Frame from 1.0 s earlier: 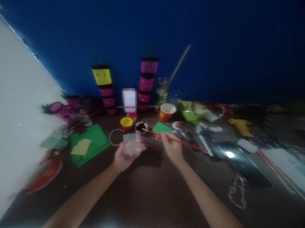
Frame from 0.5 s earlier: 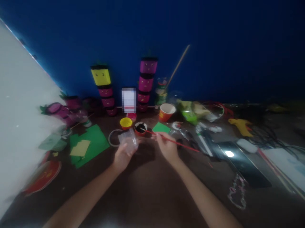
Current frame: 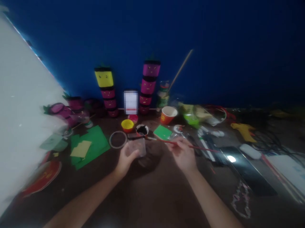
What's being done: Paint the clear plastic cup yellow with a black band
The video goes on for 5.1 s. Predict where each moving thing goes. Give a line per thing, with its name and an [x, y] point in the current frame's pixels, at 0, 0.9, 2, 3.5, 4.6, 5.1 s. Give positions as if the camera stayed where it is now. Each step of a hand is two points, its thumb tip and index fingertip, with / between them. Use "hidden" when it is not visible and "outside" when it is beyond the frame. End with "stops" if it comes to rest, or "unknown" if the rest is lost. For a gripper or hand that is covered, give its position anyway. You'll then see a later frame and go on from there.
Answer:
long red paintbrush: [180, 144] [181, 143] [180, 145] [180, 144] [175, 141] [175, 141]
left hand: [138, 149]/[137, 142] [137, 150]/[138, 142] [140, 150]/[138, 142] [135, 151]/[140, 143] [132, 152]/[142, 145] [131, 152]/[141, 146]

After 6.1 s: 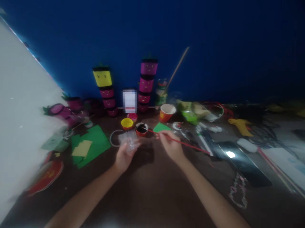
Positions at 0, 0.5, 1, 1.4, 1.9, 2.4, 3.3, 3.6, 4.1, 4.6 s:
clear plastic cup: [128, 141] [130, 140] [136, 144] stops
long red paintbrush: [175, 140] [167, 138] [179, 137] [178, 141] [179, 140] [180, 145] [181, 144] [183, 141] stops
left hand: [128, 142]/[131, 138] [129, 143]/[132, 137] [137, 147]/[136, 139] [137, 148]/[137, 140] [137, 148]/[138, 139] [139, 149]/[138, 141] [138, 148]/[137, 140] [135, 147]/[138, 139] stops
right hand: [159, 134]/[158, 134] [154, 133]/[153, 134] [175, 132]/[174, 136] [169, 136]/[168, 140] [170, 135]/[169, 139] [169, 140]/[167, 143] [171, 139]/[169, 142] [174, 135]/[173, 138] [175, 134]/[173, 138] [177, 134]/[175, 137]

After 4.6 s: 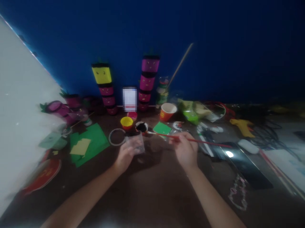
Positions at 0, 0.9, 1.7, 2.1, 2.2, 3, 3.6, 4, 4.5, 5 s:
clear plastic cup: [135, 144] [135, 145] [135, 146] [135, 146] [134, 146] [134, 145] [141, 150] [141, 150] [141, 150] [139, 147]
long red paintbrush: [185, 139] [179, 141] [176, 138] [175, 137] [180, 138] [183, 142] [185, 137] [186, 137] [185, 137] [193, 135]
left hand: [132, 146]/[137, 138] [134, 149]/[139, 140] [135, 150]/[139, 140] [135, 150]/[139, 140] [135, 150]/[138, 140] [134, 148]/[138, 140] [134, 147]/[144, 150] [134, 147]/[144, 152] [133, 147]/[144, 152] [134, 148]/[143, 147]
right hand: [178, 134]/[176, 137] [172, 136]/[170, 139] [174, 132]/[169, 137] [176, 131]/[170, 136] [178, 132]/[173, 136] [176, 136]/[171, 138] [190, 134]/[183, 137] [191, 133]/[185, 137] [191, 132]/[186, 137] [194, 131]/[189, 134]

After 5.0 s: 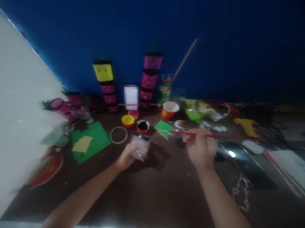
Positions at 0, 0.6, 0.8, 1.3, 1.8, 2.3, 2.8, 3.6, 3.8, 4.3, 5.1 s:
clear plastic cup: [140, 145] [134, 140] [134, 140] [133, 140] [133, 140] [131, 140] [131, 141] [136, 143] stops
long red paintbrush: [195, 134] [190, 159] [189, 162] [188, 168] [189, 165] [180, 144] [166, 140] [183, 140] stops
left hand: [135, 146]/[144, 145] [135, 144]/[136, 135] [135, 144]/[136, 134] [137, 145]/[134, 134] [136, 144]/[135, 134] [137, 145]/[134, 136] [135, 145]/[134, 136] [137, 144]/[137, 138] stops
right hand: [197, 130]/[191, 133] [171, 148]/[166, 148] [169, 150]/[163, 149] [168, 154]/[161, 153] [170, 153]/[164, 152] [160, 137]/[159, 135] [153, 134]/[150, 133] [174, 137]/[172, 138] stops

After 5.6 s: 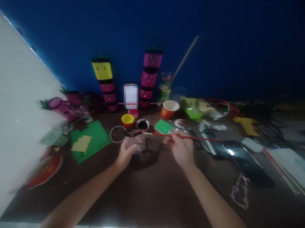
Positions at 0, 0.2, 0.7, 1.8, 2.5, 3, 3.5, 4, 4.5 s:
long red paintbrush: [181, 137] [185, 136] [180, 134] [177, 134] [185, 137] [183, 137] [188, 138] [181, 146] [181, 145]
left hand: [137, 144]/[138, 137] [136, 143]/[138, 136] [132, 143]/[139, 136] [131, 144]/[139, 137] [128, 140]/[146, 149] [128, 140]/[146, 151] [125, 138]/[144, 145] [123, 138]/[142, 142] [123, 137]/[141, 141]
right hand: [172, 134]/[172, 134] [176, 132]/[176, 133] [179, 129]/[176, 134] [176, 130]/[174, 134] [184, 134]/[183, 137] [184, 134]/[183, 137] [181, 134]/[182, 137] [172, 140]/[174, 143] [172, 140]/[173, 143]

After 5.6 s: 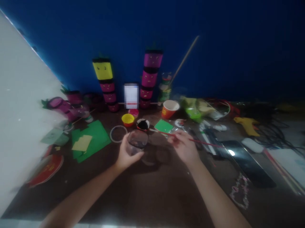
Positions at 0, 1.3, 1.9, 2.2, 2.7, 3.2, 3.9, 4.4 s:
clear plastic cup: [137, 142] [132, 139] [133, 139] [133, 139] [133, 139] [128, 138] [126, 142] [128, 142]
long red paintbrush: [183, 138] [191, 143] [184, 146] [184, 146] [187, 139] [189, 139] [183, 136] [181, 137]
left hand: [142, 152]/[133, 133] [140, 146]/[131, 133] [139, 144]/[131, 134] [139, 144]/[131, 134] [136, 143]/[126, 133] [135, 142]/[127, 133] [120, 134]/[133, 143] [117, 140]/[138, 141]
right hand: [175, 134]/[175, 134] [180, 138]/[178, 139] [171, 143]/[170, 142] [170, 142]/[170, 142] [179, 134]/[178, 134] [179, 131]/[178, 133] [177, 131]/[175, 132] [172, 132]/[172, 133]

